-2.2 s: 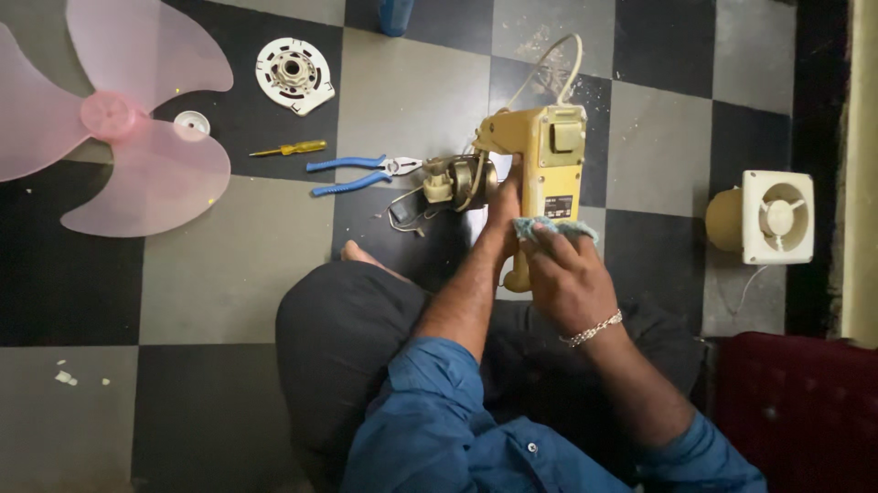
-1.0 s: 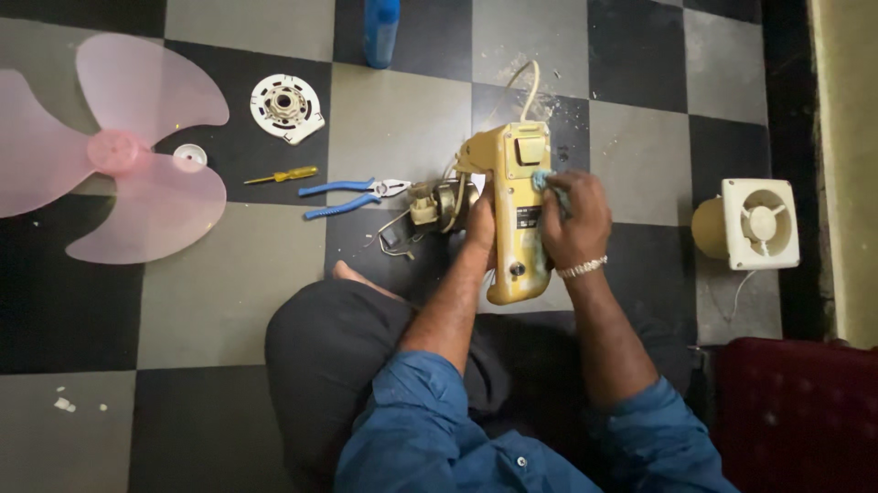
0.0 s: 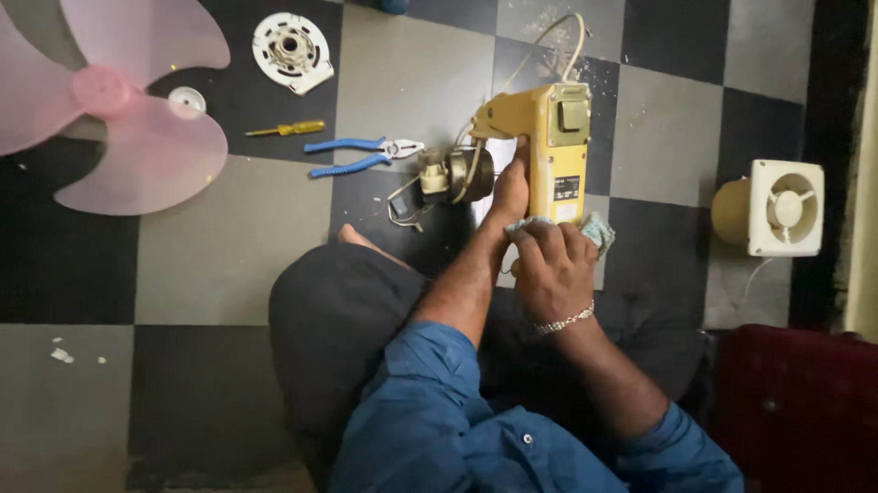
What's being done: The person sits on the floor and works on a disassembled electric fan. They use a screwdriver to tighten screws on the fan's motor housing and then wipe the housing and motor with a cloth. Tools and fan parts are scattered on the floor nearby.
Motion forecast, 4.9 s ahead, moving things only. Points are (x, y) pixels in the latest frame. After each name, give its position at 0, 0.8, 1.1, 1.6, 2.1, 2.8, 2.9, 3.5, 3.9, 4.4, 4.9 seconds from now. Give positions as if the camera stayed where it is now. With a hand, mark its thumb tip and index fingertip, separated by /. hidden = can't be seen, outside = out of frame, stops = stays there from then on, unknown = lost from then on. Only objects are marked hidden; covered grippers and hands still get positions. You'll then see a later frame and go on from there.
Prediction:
yellow fan housing with attached motor: (553, 167) (535, 158) (529, 156) (524, 156) (517, 157) (513, 154) (511, 152) (522, 155) (509, 146) (530, 129) (515, 127)
light blue cloth: (569, 230) (541, 237) (531, 272) (592, 205) (542, 257) (581, 249) (607, 232) (569, 197) (542, 172) (507, 138) (539, 158)
left hand: (521, 142)/(547, 144) (489, 133)/(519, 132) (484, 130)/(519, 129) (482, 130)/(520, 130) (475, 133)/(505, 123) (471, 131)/(497, 122) (470, 133)/(499, 123) (485, 122)/(523, 120) (468, 123)/(498, 116) (511, 138)/(496, 126) (548, 189)/(557, 158)
right hand: (519, 254)/(514, 232) (533, 249)/(543, 220) (530, 290)/(534, 267) (619, 197)/(616, 174) (565, 237)/(547, 224) (611, 235)/(617, 226) (638, 227)/(648, 217) (598, 147)/(563, 138) (555, 196)/(534, 183) (561, 182)/(534, 166) (571, 164)/(529, 161)

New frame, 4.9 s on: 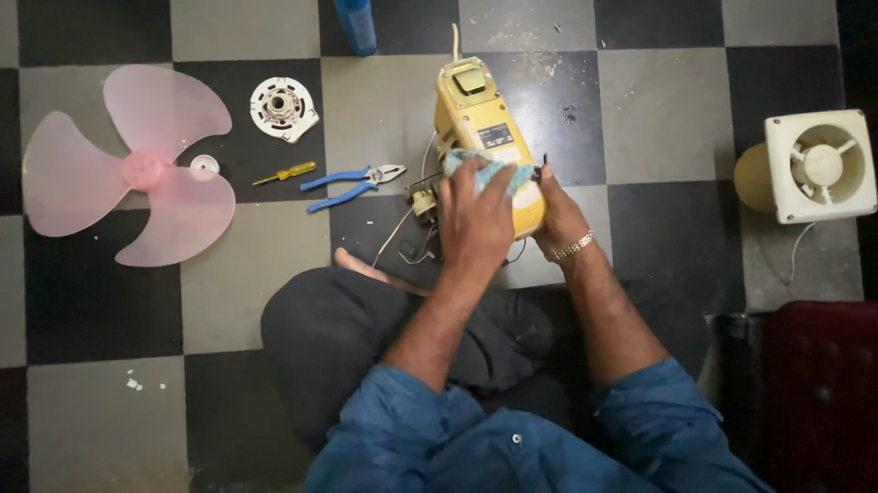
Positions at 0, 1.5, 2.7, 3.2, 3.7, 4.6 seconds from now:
yellow fan housing with attached motor: (488, 141) (491, 147) (465, 144) (464, 143) (483, 143) (513, 147)
light blue cloth: (491, 171) (493, 170) (523, 223) (527, 181) (508, 155) (511, 167)
left hand: (508, 199)/(509, 168) (525, 217)/(520, 167) (535, 195)/(528, 159) (517, 192)/(514, 168) (495, 136)/(491, 125) (489, 178)/(485, 144)
right hand: (550, 167)/(512, 170) (531, 158)/(483, 158) (511, 164)/(467, 168) (483, 187)/(467, 173) (515, 163)/(477, 163) (546, 158)/(501, 148)

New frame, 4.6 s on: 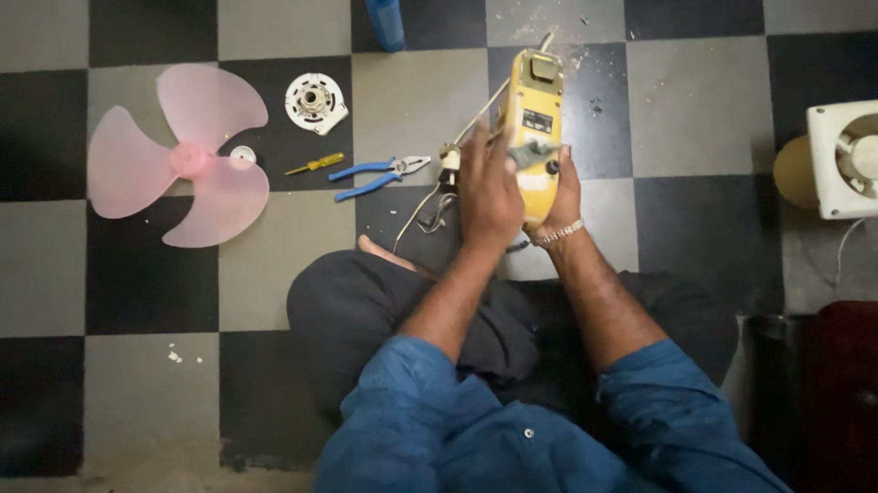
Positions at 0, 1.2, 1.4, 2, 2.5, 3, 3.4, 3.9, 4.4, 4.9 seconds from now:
yellow fan housing with attached motor: (534, 136) (515, 159) (515, 159) (536, 134) (530, 136) (550, 150) (573, 168) (568, 169) (566, 159) (566, 153)
light blue cloth: (528, 155) (501, 77) (507, 105) (541, 192) (508, 217) (494, 236) (527, 246) (462, 192) (464, 208) (498, 198)
left hand: (507, 165)/(503, 131) (559, 81)/(560, 81) (585, 115)/(565, 140) (556, 226)/(573, 209) (453, 184)/(473, 172) (510, 181)/(508, 177) (550, 241)/(538, 213) (453, 172)/(440, 159) (449, 156)/(447, 163) (489, 204)/(470, 182)
right hand: (567, 146)/(521, 137) (547, 148)/(505, 148) (553, 145)/(510, 142) (568, 146)/(528, 140) (546, 140)/(518, 128) (565, 145)/(545, 140) (559, 173)/(601, 170) (565, 181)/(571, 179) (562, 174)/(569, 168) (562, 176)/(581, 166)

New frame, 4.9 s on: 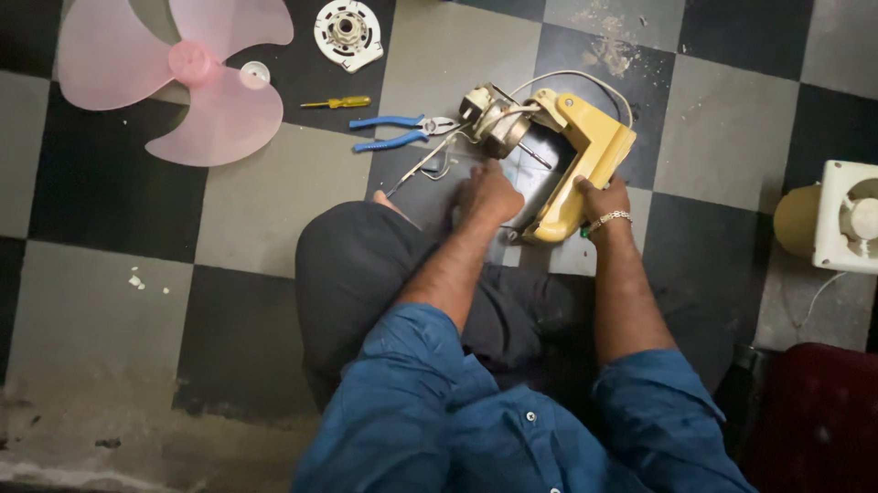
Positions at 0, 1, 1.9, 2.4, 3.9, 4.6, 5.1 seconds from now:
yellow fan housing with attached motor: (587, 157) (607, 145) stops
light blue cloth: (527, 187) (592, 181) (503, 160) (540, 162) (519, 165) (519, 167) (519, 142)
left hand: (510, 192)/(493, 165) (471, 157)/(448, 147) (514, 181)/(511, 185) (488, 182)/(487, 174) (501, 153)/(504, 157) (495, 156)/(498, 159) (500, 150)/(502, 156)
right hand: (581, 179)/(598, 174) (625, 147)/(595, 159) (512, 170)/(509, 154) (550, 142)/(541, 149) (507, 166)/(507, 153) (505, 167)/(503, 159) (513, 157)/(522, 135)

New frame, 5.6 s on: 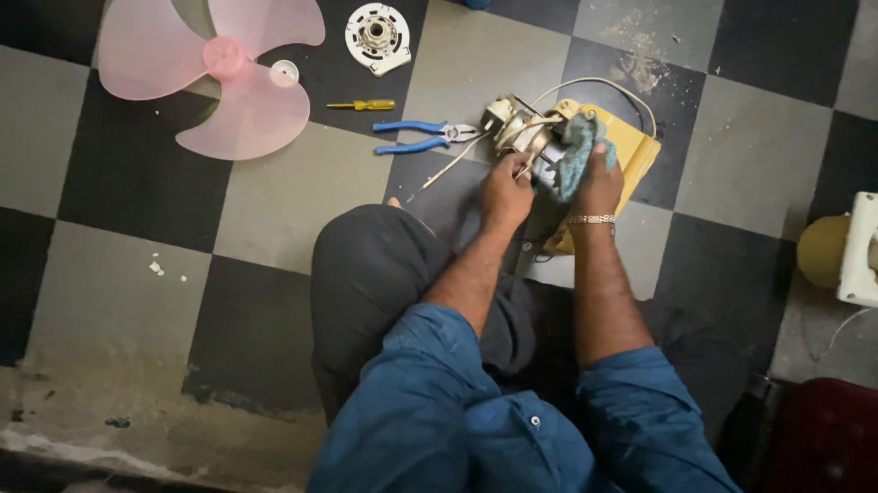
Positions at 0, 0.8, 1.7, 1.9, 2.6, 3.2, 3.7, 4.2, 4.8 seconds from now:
light blue cloth: (576, 152) (544, 148) (566, 149) (544, 155) (542, 165) (586, 163) (543, 178) (546, 182) (606, 173)
left hand: (525, 171)/(525, 154) (524, 192)/(514, 135) (518, 170)/(523, 157) (525, 163)/(521, 149) (527, 154)/(525, 156) (508, 157)/(501, 172) (528, 172)/(524, 170) (526, 174)/(519, 171) (517, 151)/(483, 159)
right hand: (603, 143)/(588, 139) (538, 172)/(535, 169) (560, 168)/(587, 140) (547, 176)/(556, 125) (533, 175)/(543, 153) (601, 157)/(595, 150) (533, 187)/(532, 166) (538, 187)/(534, 177) (652, 153)/(629, 150)

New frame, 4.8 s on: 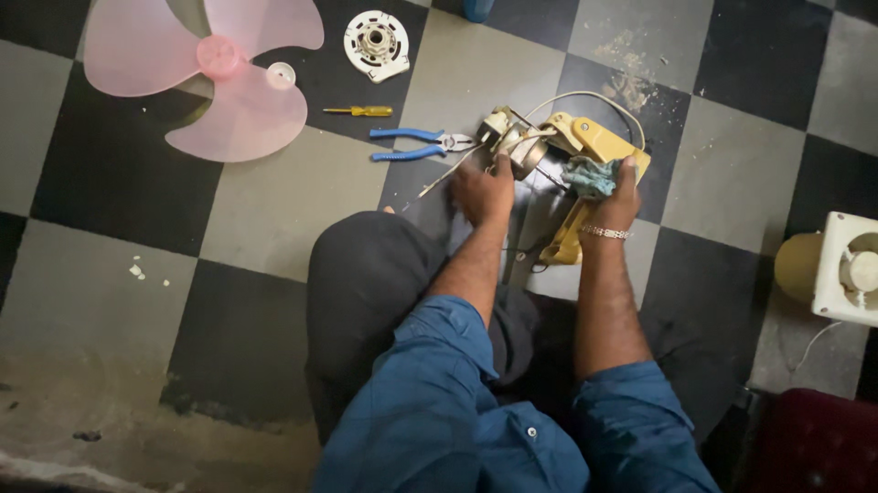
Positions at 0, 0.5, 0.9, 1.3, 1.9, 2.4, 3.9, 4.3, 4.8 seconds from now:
light blue cloth: (591, 177) (582, 174) (595, 160) (593, 133) (559, 159) (560, 153) (558, 160) stops
left hand: (505, 152)/(471, 159) (569, 185)/(561, 180) (555, 190)/(541, 192) (552, 138)/(535, 119) (543, 136)/(535, 130) stops
right hand: (636, 159)/(613, 155) (586, 171)/(583, 164) (639, 142)/(649, 134) (563, 149)/(567, 137) (555, 146)/(560, 138) (560, 154)/(555, 147) (566, 141)/(571, 136) (560, 159)/(561, 143) (562, 149)/(560, 130)

